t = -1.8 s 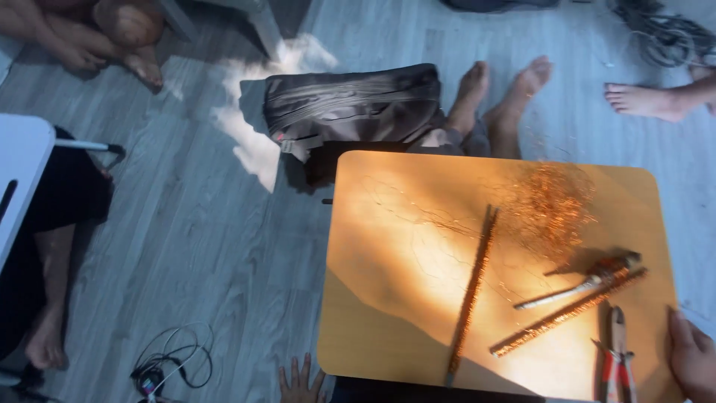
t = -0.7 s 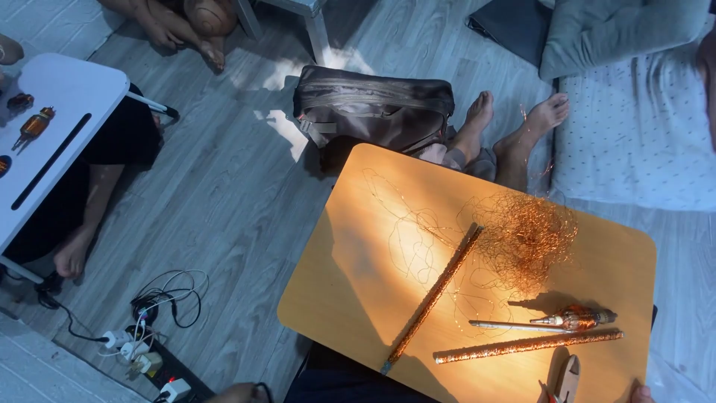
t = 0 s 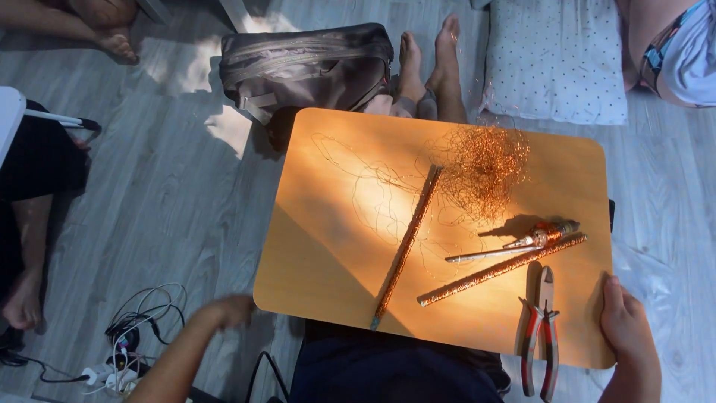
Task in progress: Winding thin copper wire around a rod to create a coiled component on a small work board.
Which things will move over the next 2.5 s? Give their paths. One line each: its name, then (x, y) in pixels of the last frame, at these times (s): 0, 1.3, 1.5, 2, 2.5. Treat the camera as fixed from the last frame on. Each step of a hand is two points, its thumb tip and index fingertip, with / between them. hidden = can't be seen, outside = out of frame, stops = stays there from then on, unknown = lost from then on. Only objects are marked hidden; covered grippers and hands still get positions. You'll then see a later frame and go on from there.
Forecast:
orange wooden lap table: (439, 233) (419, 224) stops
clear plastic bag: (647, 285) (661, 307) (654, 313) (660, 350) (667, 361)
black smartphone: (611, 215) (611, 215) (611, 215) (611, 215) (598, 237)
left hand: (251, 313)/(261, 306) (266, 224)/(264, 203) (267, 224)/(260, 205) (261, 223)/(249, 204) (261, 220)/(249, 205)
right hand: (615, 280)/(601, 289) (656, 279)/(625, 280) (642, 274)/(632, 276) (597, 271)/(606, 279) (565, 262)/(577, 243)

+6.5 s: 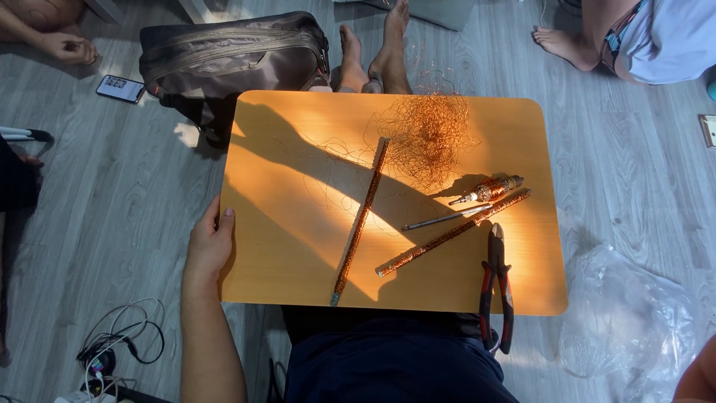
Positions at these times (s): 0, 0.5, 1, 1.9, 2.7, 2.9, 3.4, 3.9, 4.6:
thin copper wire strand: (341, 168) (341, 168) (354, 189) (349, 180) (333, 167) (333, 165) (335, 164) (336, 164) (335, 171)
left hand: (231, 208)/(220, 195) (232, 209)/(217, 190) (336, 177)/(341, 172) (318, 165)/(307, 174) (284, 158)/(278, 147) (288, 158)/(281, 149) (292, 161)/(285, 149) (289, 158)/(286, 149) (293, 161)/(291, 153)

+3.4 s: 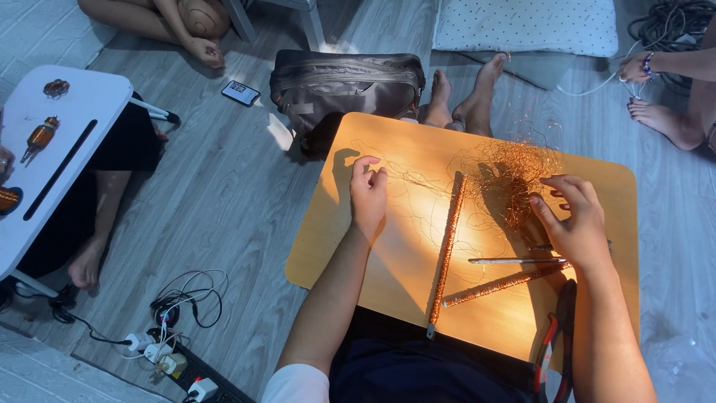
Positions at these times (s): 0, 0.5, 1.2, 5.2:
thin copper wire strand: (423, 185) (424, 185) (422, 191) (422, 200)
right hand: (534, 203)/(544, 183) (540, 201)/(551, 186) (485, 234)/(483, 221) unknown

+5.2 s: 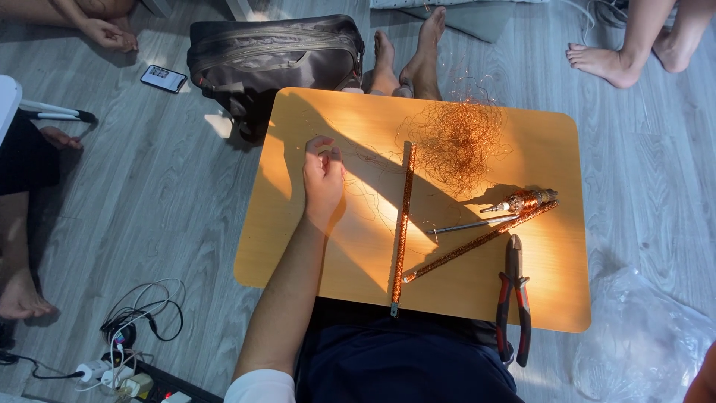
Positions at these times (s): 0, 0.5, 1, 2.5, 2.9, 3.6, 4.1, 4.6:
copper-wrapped rod: (403, 228) (403, 228) (403, 228) (403, 227) (395, 227) (383, 200) (384, 185) (390, 192)
thin copper wire strand: (371, 174) (369, 174) (371, 176) (417, 217) (416, 218) (415, 215) (413, 206) (434, 210)
left hand: (334, 151)/(332, 144) (333, 150)/(332, 142) (332, 152)/(332, 144) (413, 239)/(389, 242) (395, 237)/(383, 241) (381, 225)/(378, 208) (381, 180)/(385, 189) (391, 188)/(392, 201)

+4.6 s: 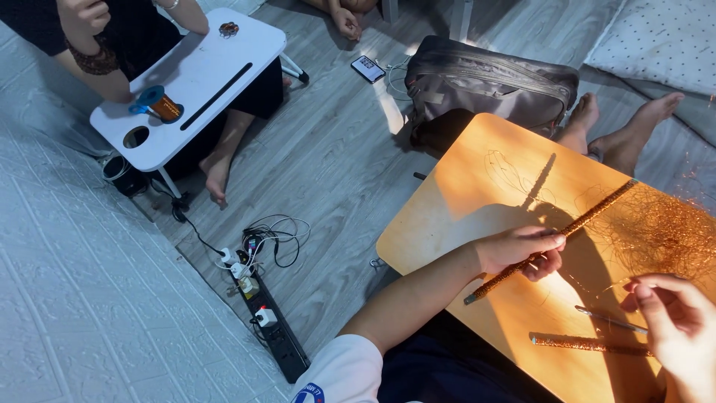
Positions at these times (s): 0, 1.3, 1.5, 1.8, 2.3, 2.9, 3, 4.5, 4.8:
thin copper wire strand: (599, 284) (577, 255) (565, 256) (571, 255) (579, 258) (570, 254) (570, 255) (558, 261) (561, 227)
left hand: (560, 240)/(553, 253) (561, 261)/(562, 257) (561, 263)/(557, 255) (557, 260)/(569, 254) (566, 247)/(575, 250) (558, 240)/(562, 241) (559, 236)/(564, 241) (549, 243)/(561, 204) (541, 247)/(565, 203)
right hand: (634, 294)/(640, 282) (564, 280)/(587, 250) (569, 274)/(575, 258) (563, 278)/(588, 256) (578, 278)/(591, 294) (573, 278)/(573, 276) (576, 277)/(576, 276) (574, 284)/(564, 267) (556, 239)/(568, 229)

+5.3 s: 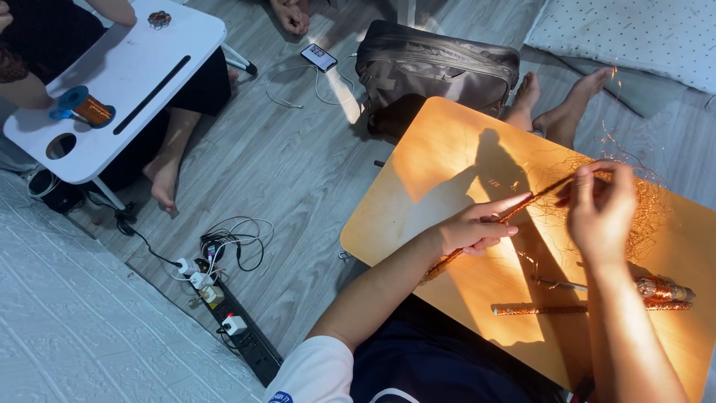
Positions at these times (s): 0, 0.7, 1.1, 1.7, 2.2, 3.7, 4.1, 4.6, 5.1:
copper-wrapped rod: (506, 217) (492, 212) (494, 207) (490, 207) (471, 198) (468, 180) (469, 181) (485, 192) (504, 206)
thin copper wire strand: (548, 204) (524, 237) (534, 234) (532, 227) (528, 225) (528, 213) (525, 213) (524, 220) (528, 230)
left hand: (511, 233)/(528, 197) (504, 203)/(509, 174) (508, 222)/(516, 178) (505, 220)/(521, 189) (485, 204)/(495, 172) (479, 194)/(496, 158) (485, 194)/(500, 159) (497, 210)/(517, 179) (506, 227)/(533, 204)
right hand: (580, 171)/(588, 171) (544, 250)/(543, 244) (553, 257)/(557, 248) (560, 256)/(559, 238) (564, 259)/(566, 246) (569, 239)/(567, 227) (560, 239)/(558, 232) (544, 239)/(538, 227) (544, 241)/(538, 233)

